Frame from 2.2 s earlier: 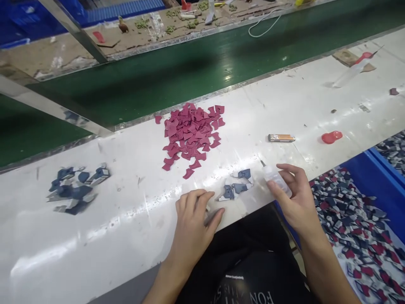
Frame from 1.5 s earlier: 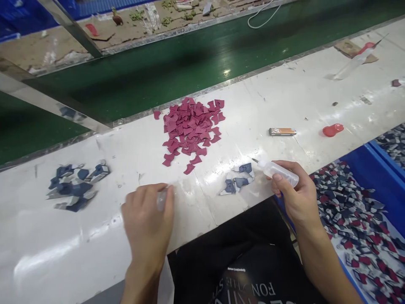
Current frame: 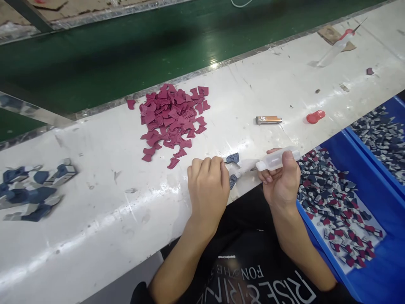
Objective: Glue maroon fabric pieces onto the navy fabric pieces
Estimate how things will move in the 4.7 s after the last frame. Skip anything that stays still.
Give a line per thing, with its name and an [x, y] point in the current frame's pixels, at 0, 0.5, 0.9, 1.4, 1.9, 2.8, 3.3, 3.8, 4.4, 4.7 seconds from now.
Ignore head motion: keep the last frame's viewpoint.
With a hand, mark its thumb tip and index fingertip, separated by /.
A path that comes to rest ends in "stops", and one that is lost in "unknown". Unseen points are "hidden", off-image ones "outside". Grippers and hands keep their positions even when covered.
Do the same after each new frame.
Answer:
clear glue bottle: [276, 160] [262, 172] [256, 173] [262, 177] [264, 171] [260, 175] [274, 171] [253, 179] [245, 181] [253, 182]
navy and grey fabric piece: [212, 177] [211, 179] [211, 177] [212, 178] [212, 178] [212, 176] [211, 179] [216, 190] stops
left hand: [221, 165]/[224, 167] [232, 189]/[226, 183] [233, 188]/[227, 182] [232, 188]/[226, 183] [231, 188]/[227, 183] [234, 184]/[227, 181] [215, 185]/[208, 183] [222, 194]/[215, 192] [226, 191]/[217, 191] [225, 191]/[217, 191]
right hand: [286, 148]/[269, 157] [259, 167]/[255, 170] [253, 168]/[249, 171] [256, 173]/[255, 177] [258, 165]/[257, 168] [255, 172]/[254, 171] [270, 167]/[262, 168] [249, 176]/[245, 176] [237, 179]/[238, 179] [242, 179]/[244, 179]

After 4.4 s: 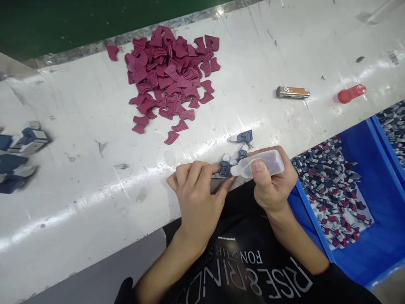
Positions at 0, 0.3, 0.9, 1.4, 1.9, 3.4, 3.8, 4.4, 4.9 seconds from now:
clear glue bottle: [260, 165] [270, 166] [263, 156] [260, 163] [309, 149] [284, 155] [268, 163] [260, 167] [267, 158]
navy and grey fabric piece: [224, 170] [224, 170] [224, 169] [224, 170] [210, 156] [204, 150] stops
navy and grey fabric piece: [244, 137] [244, 137] [244, 137] [244, 137] [244, 137] [244, 137] [223, 167] stops
left hand: [231, 174]/[222, 173] [231, 174]/[222, 173] [231, 174]/[221, 174] [231, 174]/[221, 174] [218, 164]/[209, 157] [220, 182]/[207, 179] [223, 175]/[220, 169] stops
right hand: [251, 162]/[251, 161] [257, 161]/[258, 162] [255, 151]/[255, 153] [250, 160]/[251, 158] [310, 144]/[290, 147] [283, 148]/[269, 151] [261, 159]/[256, 161] [250, 163]/[251, 162] [256, 154]/[258, 155]

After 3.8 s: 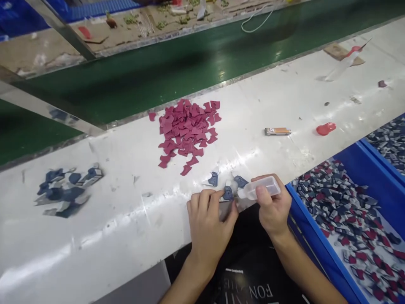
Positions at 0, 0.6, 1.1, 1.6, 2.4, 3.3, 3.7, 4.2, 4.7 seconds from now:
clear glue bottle: [260, 188] [255, 192] [258, 185] [255, 186] [239, 136] [236, 139] stops
navy and grey fabric piece: [228, 193] [229, 195] [229, 194] [229, 195] [227, 195] [228, 195] [231, 199] [234, 204] [233, 204]
maroon fabric piece: hidden hidden hidden hidden hidden hidden [240, 178] [242, 202] [237, 203]
left hand: [229, 200]/[225, 195] [230, 200]/[227, 195] [229, 201]/[227, 196] [230, 200]/[227, 196] [227, 200]/[225, 197] [226, 202]/[224, 200] [230, 205]/[229, 205] [236, 209]/[232, 214] [236, 209]/[232, 214]
right hand: [256, 185]/[253, 187] [248, 189]/[249, 188] [251, 181]/[254, 182] [250, 182]/[251, 183] [236, 142]/[239, 128] [199, 154]/[200, 155] [237, 178]/[238, 179] [241, 198]/[242, 201] [238, 197]/[243, 206]

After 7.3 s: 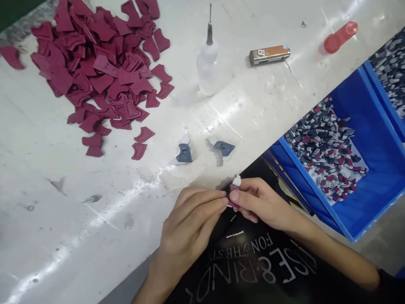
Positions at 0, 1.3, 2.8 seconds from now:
navy and grey fabric piece: [233, 193] [140, 191] [116, 198]
maroon fabric piece: [233, 196] [143, 191] [114, 197]
maroon fabric piece: [144, 134] [144, 134] [178, 150]
left hand: [216, 209]/[230, 205] [142, 198]/[141, 204] [185, 161]/[182, 175]
right hand: [224, 198]/[237, 212] [170, 131]/[163, 129] [176, 145]/[177, 155]

